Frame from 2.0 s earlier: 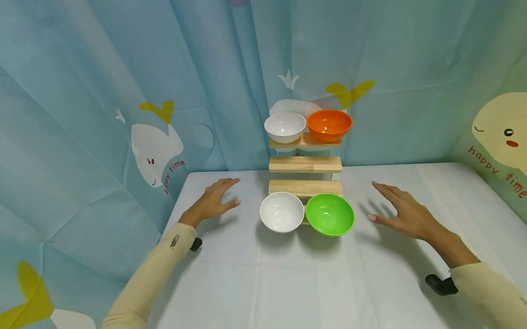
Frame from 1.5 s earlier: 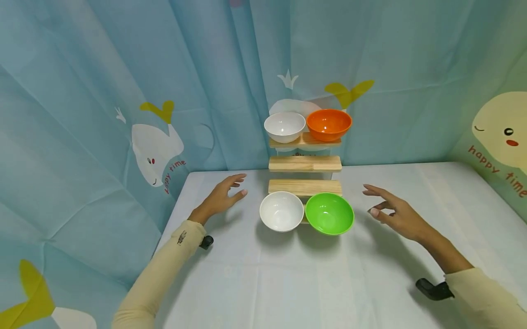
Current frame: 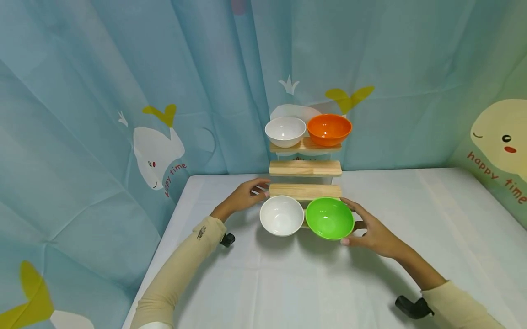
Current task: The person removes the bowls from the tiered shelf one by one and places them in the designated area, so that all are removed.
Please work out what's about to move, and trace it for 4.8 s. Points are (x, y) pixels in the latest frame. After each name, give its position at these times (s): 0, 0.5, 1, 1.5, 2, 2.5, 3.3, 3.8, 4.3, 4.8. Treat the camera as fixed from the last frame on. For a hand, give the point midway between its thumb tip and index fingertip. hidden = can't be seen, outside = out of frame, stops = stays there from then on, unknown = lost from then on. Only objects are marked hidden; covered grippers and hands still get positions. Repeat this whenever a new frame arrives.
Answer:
green plastic bowl: (329, 218) (329, 218) (329, 218) (329, 218) (329, 218) (329, 219) (329, 218) (335, 219) (343, 222) (342, 230)
right hand: (351, 219) (349, 219) (348, 219) (347, 218) (347, 218) (347, 219) (347, 219) (354, 219) (362, 223) (362, 232)

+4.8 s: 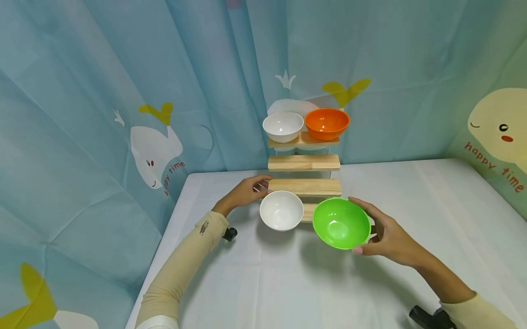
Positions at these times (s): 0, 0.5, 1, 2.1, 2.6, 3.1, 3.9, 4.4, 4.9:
green plastic bowl: (342, 223) (340, 230) (331, 241) (296, 263) (285, 266) (275, 265) (260, 264) (254, 264) (251, 264)
right hand: (362, 224) (361, 229) (352, 238) (315, 258) (304, 260) (294, 260) (278, 259) (272, 259) (270, 258)

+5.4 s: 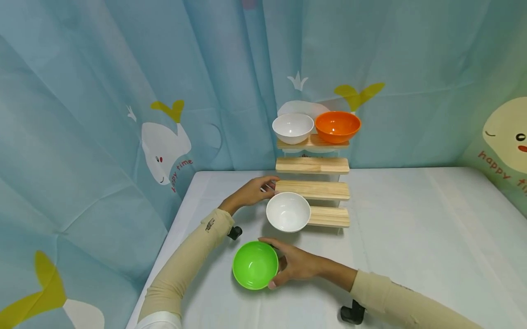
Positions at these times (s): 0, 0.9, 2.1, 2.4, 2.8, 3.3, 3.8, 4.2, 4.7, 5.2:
right hand: (274, 260) (277, 259) (302, 270) (305, 266) (314, 239) (327, 215) (319, 212) (312, 212) (306, 210) (303, 211)

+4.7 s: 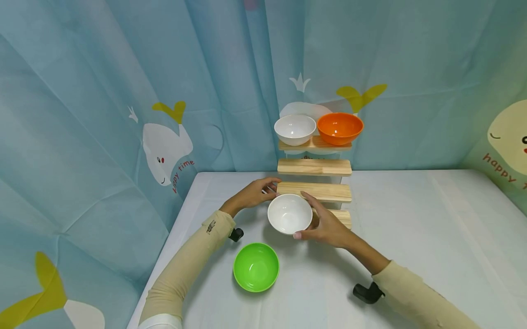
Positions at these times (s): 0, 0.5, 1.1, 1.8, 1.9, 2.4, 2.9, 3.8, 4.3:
white plastic bowl: (290, 214) (289, 214) (290, 214) (294, 214) (295, 215) (303, 218) (306, 226) (310, 234) (310, 242)
right hand: (308, 213) (304, 213) (303, 214) (308, 214) (309, 214) (317, 218) (322, 226) (325, 234) (327, 240)

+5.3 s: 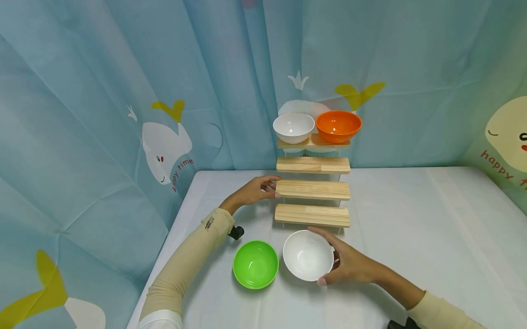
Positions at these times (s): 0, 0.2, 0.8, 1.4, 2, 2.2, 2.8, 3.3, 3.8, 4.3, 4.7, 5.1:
white plastic bowl: (308, 255) (307, 259) (304, 265) stops
right hand: (325, 252) (324, 255) (320, 261) (322, 263) (321, 263) (321, 263) (323, 262) (332, 252) (353, 216) (372, 169) (377, 142) (374, 124)

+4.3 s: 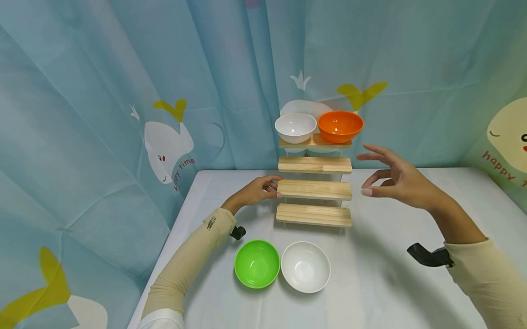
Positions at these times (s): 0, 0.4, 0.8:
right hand: (374, 169) (379, 142) (376, 124)

